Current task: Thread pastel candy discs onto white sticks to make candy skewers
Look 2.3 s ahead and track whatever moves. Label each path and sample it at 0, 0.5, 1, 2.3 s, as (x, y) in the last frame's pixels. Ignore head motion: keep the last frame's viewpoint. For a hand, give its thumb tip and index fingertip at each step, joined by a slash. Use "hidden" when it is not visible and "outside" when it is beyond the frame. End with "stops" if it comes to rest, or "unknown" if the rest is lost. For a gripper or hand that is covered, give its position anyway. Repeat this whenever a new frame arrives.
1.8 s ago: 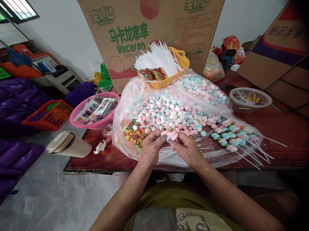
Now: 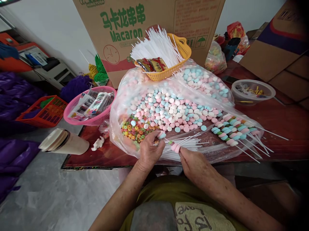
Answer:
white stick with pink candy discs: (175, 148) (170, 147) (167, 147) (166, 146)
left hand: (160, 140)/(160, 133) (162, 140)/(161, 134) (157, 129)/(161, 135) (161, 133)/(165, 141)
right hand: (183, 156)/(178, 156) (173, 151)/(173, 158) (171, 154)/(169, 158) (171, 152)/(170, 159)

